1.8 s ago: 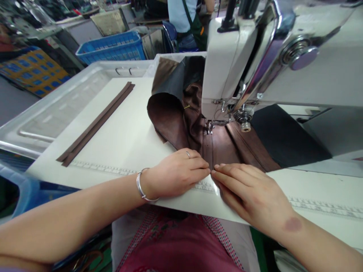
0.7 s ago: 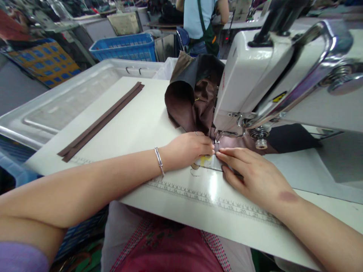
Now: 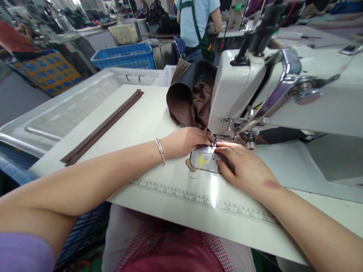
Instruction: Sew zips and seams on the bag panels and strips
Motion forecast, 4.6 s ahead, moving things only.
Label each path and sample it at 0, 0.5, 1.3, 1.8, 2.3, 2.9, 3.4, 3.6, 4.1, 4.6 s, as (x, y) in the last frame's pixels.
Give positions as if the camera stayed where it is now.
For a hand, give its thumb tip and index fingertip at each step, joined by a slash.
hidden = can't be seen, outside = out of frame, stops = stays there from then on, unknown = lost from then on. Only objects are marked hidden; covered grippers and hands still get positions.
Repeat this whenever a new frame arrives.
brown and black fabric bag panel: (199, 102) (172, 120) (151, 140) (154, 142) (145, 148) (145, 149) (145, 149) (142, 152) (145, 165) (145, 165)
short brown fabric strip: hidden hidden hidden hidden hidden hidden hidden outside (220, 223) (207, 159)
left hand: (204, 144)/(211, 145) (193, 166)/(192, 157) (197, 168)/(208, 151) (198, 171)/(204, 152) (198, 171)/(204, 153) unknown
right hand: (221, 162)/(217, 150) (221, 165)/(215, 153) (228, 188)/(221, 181) outside outside outside outside outside outside (213, 241)/(207, 239)

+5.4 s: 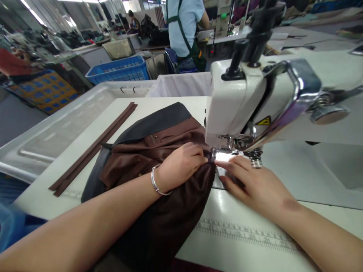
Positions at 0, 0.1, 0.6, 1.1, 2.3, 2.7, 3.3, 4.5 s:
brown and black fabric bag panel: (159, 166) (159, 165) (157, 165) (158, 164) (157, 165) (157, 166) (155, 166) (153, 180)
left hand: (206, 163)/(208, 163) (206, 163)/(208, 163) (207, 165)/(210, 163) (207, 163)/(212, 164) (208, 163)/(212, 161) (209, 165)/(213, 163) (208, 164)/(214, 162) (143, 145)/(140, 137)
right hand: (226, 177)/(218, 165) (226, 177)/(218, 165) (228, 175)/(220, 165) (228, 176)/(220, 168) (226, 176)/(217, 163) (227, 176)/(217, 163) (227, 178)/(218, 164) (220, 251)/(182, 224)

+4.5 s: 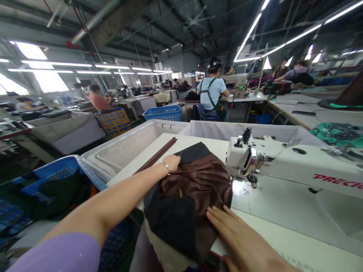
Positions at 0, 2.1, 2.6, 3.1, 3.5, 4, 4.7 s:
brown and black fabric bag panel: (190, 189) outside outside outside (295, 263) (259, 224) (261, 224)
long brown zipper strip: (158, 155) (158, 155) (158, 155) (158, 155) (158, 155) (157, 156) (175, 163)
left hand: (182, 166)/(180, 161) (285, 251)/(271, 248) outside (217, 212)/(221, 202) (232, 219)/(234, 199) (153, 163)/(150, 163) (176, 167)/(172, 169)

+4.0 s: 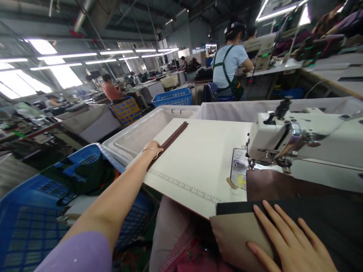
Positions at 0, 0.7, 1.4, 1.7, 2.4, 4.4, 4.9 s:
brown and black fabric bag panel: (289, 212) (296, 213) (335, 244) (333, 247) (322, 227) outside outside
long brown zipper strip: (169, 141) (188, 148) (239, 235) (253, 227) (257, 210) (257, 257) (257, 257)
left hand: (166, 148)/(163, 148) (190, 150)/(186, 153) (231, 193)/(245, 183) (247, 184)/(256, 178) (246, 190)/(255, 182) (233, 258)/(239, 241) unknown
right hand: (255, 245)/(257, 210) (258, 229)/(248, 207) (251, 225)/(233, 210) (260, 189)/(259, 172) (262, 194)/(258, 176) outside outside

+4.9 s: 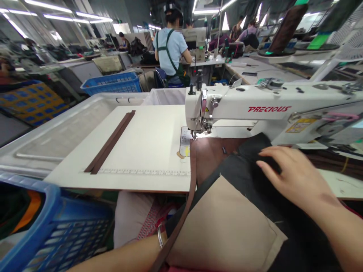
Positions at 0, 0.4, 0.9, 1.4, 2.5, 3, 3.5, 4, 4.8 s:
brown and black fabric bag panel: (238, 196) (241, 191) (242, 188) (239, 181) (233, 168) (229, 159) (228, 154) (230, 155) (227, 173)
long brown zipper strip: (191, 198) (191, 198) (191, 198) (191, 198) (195, 181) (196, 171) (199, 161) (191, 159) (192, 163)
right hand: (261, 165)/(261, 156) (218, 202)/(215, 208) (252, 202)/(230, 188) (229, 228)/(205, 213) (218, 209)/(206, 202) (216, 185)/(203, 182) (212, 167)/(203, 165) (210, 163)/(200, 159) (215, 169)/(203, 161)

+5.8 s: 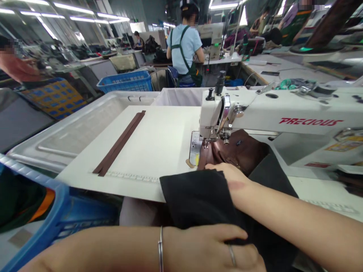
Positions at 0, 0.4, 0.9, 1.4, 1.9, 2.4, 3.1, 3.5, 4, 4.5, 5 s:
brown and black fabric bag panel: (238, 185) (214, 198) (211, 200) (215, 197) (220, 189) (220, 187) (222, 187) (223, 189) (219, 186) (216, 184) (212, 177)
long brown zipper strip: (203, 155) (201, 171) (201, 170) (200, 169) (205, 165) (202, 155) (204, 153) (205, 154) (206, 168) (206, 164) (205, 158)
right hand: (200, 177)/(203, 172) (215, 182)/(208, 182) (210, 185)/(206, 184) (206, 186)/(206, 186) (212, 190)/(209, 191) (215, 191)/(206, 188) (219, 190)/(212, 191) (218, 191)/(211, 192) (219, 187)/(207, 174) (218, 176)/(206, 164) (215, 166)/(207, 157)

